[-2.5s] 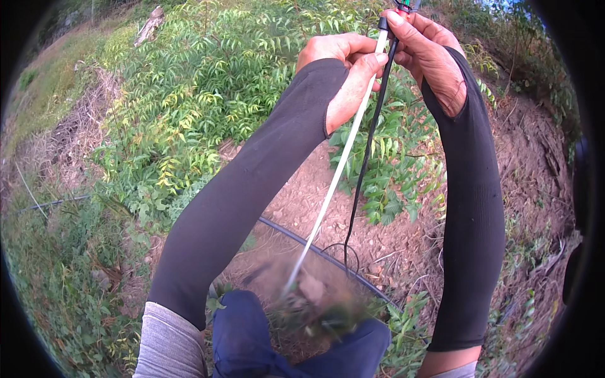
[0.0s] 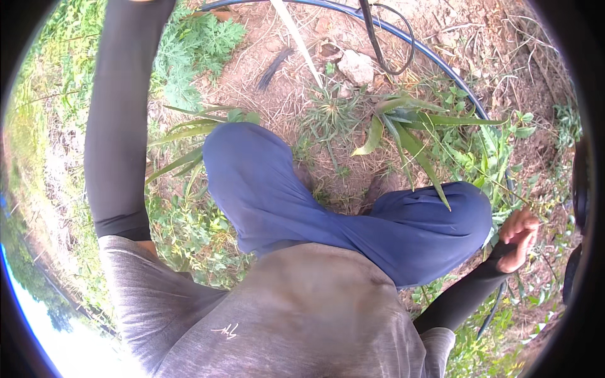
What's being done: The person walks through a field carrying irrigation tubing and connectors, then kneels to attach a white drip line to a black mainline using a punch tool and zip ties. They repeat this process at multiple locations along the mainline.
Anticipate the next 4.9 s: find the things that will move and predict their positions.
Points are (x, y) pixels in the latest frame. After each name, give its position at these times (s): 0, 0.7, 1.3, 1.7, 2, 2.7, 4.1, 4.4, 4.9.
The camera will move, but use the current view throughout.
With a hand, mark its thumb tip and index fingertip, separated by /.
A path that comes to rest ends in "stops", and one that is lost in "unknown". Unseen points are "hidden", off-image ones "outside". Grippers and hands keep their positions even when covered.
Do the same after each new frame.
bundle of black ties: (274, 68) (283, 60) (262, 49) (189, 67) (156, 134) (241, 151) (254, 60) stops
right hand: (528, 234)/(527, 220) (511, 232)/(511, 222) (508, 224)/(507, 215) (333, 86)/(321, 72) (343, 158)/(333, 145) (293, 81)/(317, 65) (479, 107)/(488, 61) unknown

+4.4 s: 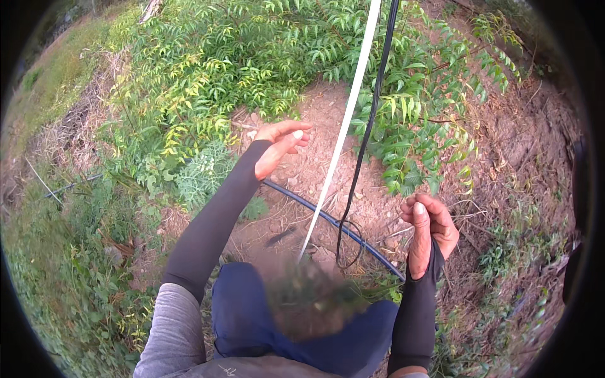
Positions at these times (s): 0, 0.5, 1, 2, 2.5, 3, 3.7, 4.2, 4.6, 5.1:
single black tie: (416, 200) (390, 91) (350, 78) (352, 80) (349, 80) (350, 75) (349, 75) (351, 83) (363, 77) (360, 75)
thin black sprinkler tube: (372, 118) (372, 118) (372, 118) (360, 78) (353, 89) (343, 129) (336, 126) (336, 132) (339, 161) (345, 135)
left hand: (298, 135)/(307, 127) (344, 69)/(359, 74) (337, 79)/(351, 72) (357, 88)/(357, 70) (346, 91)/(353, 65) (347, 82)/(354, 70) (334, 71)/(340, 69) (355, 61)/(351, 58) (357, 104)/(357, 72) (351, 90)/(348, 74)
right hand: (417, 206)/(420, 194) (404, 100)/(409, 90) (390, 100)/(394, 86) (376, 89)/(379, 69) (375, 89)/(377, 74) (367, 82)/(357, 66) (361, 93)/(368, 86) (360, 102)/(357, 92) (370, 61)/(370, 46) (368, 67)/(372, 60)

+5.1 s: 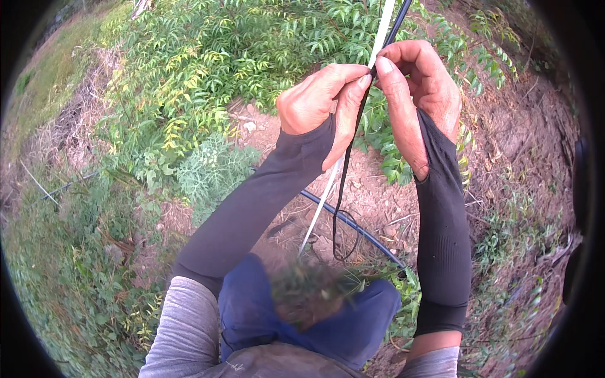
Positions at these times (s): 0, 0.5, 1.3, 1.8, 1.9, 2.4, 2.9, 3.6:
thin black sprinkler tube: (356, 128) (354, 130) (355, 127) (348, 125) (346, 126) (343, 129) stops
left hand: (364, 85)/(361, 70) (362, 65)/(376, 77) (358, 66)/(376, 86) (364, 67)/(362, 70) (365, 69)/(361, 74) (369, 66)/(366, 72) (371, 69)/(371, 73) (368, 67)/(365, 72)
right hand: (382, 65)/(385, 58) (400, 79)/(393, 75) (386, 75)/(369, 58) (376, 78)/(371, 67) (374, 79)/(370, 67) (381, 80)/(381, 63) (383, 75)/(377, 65) (376, 73)/(374, 60)

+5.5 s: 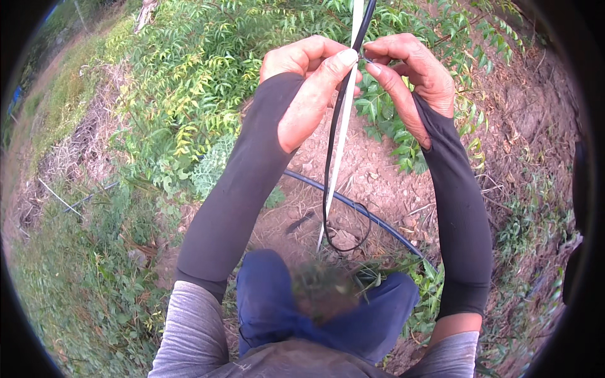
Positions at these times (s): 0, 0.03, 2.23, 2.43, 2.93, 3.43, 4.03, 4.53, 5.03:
bundle of black ties: (300, 223) (300, 223) (300, 223) (300, 223) (302, 218) (292, 219) (293, 202) (265, 216) (138, 339)
thin black sprinkler tube: (334, 125) (334, 125) (325, 212) (317, 203) (290, 211) stops
left hand: (353, 54)/(358, 62) (354, 54)/(359, 62) (262, 57)/(273, 61) (296, 133)/(300, 137) (288, 221)/(284, 213) (284, 221)/(277, 214) (285, 203)/(288, 203) (267, 228)/(263, 235) (153, 343)/(144, 356)
right hand: (375, 63)/(370, 47) (376, 66)/(371, 48) (454, 183)/(449, 179) (455, 301)/(449, 299) (343, 367)/(350, 367) (352, 351)/(350, 354) (367, 370)/(368, 371) (470, 305)/(466, 308) unknown

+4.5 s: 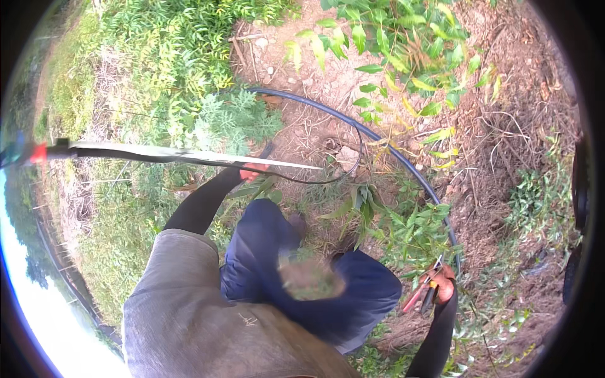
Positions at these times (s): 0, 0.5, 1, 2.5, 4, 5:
bundle of black ties: (260, 159) (189, 276) (188, 325) (100, 239) (86, 233) (85, 216)
orange and black pliers: (431, 288) outside outside (70, 174) (78, 183) (75, 202)
red-handled punch tool: (423, 286) outside outside (71, 172) (81, 188) (78, 200)
left hand: (265, 166)/(265, 170) (195, 278)/(193, 286) (186, 323)/(191, 330) (100, 235)/(102, 237) (86, 231)/(86, 232) (86, 214)/(87, 216)
right hand: (433, 271)/(431, 270) outside outside/(163, 375) (68, 175)/(74, 169) (79, 187)/(81, 187) (77, 201)/(77, 190)

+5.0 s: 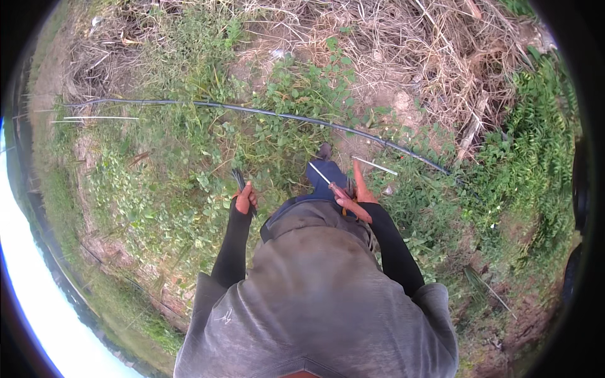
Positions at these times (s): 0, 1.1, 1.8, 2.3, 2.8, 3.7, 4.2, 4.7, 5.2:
bundle of black ties: (245, 191) (302, 95) (333, 154) (361, 184) (360, 167) stops
orange and black pliers: (348, 207) hidden (348, 268) (380, 229) (379, 215) (378, 198) stops
red-handled punch tool: (333, 186) (320, 202) (360, 262) (391, 226) (381, 200) (392, 190) (381, 171) (369, 156) (368, 157)
black mainline hose: (350, 130) (350, 130) (350, 130) (350, 130) (350, 130) (350, 130) (362, 134) (364, 149) (363, 152)
left hand: (249, 183)/(250, 193) (311, 102)/(300, 101) (344, 165)/(333, 168) (365, 192)/(362, 191) (363, 173)/(362, 173) (351, 129)/(349, 131) (360, 139)/(362, 134) (361, 151)/(358, 151) (360, 154)/(356, 153)
right hand: (344, 199)/(359, 160) (310, 204)/(323, 204) (351, 264)/(361, 260) (384, 227)/(391, 225) (377, 203)/(383, 198) (391, 194)/(391, 189) (384, 177)/(382, 169) (371, 161)/(370, 155) (370, 160)/(369, 157)

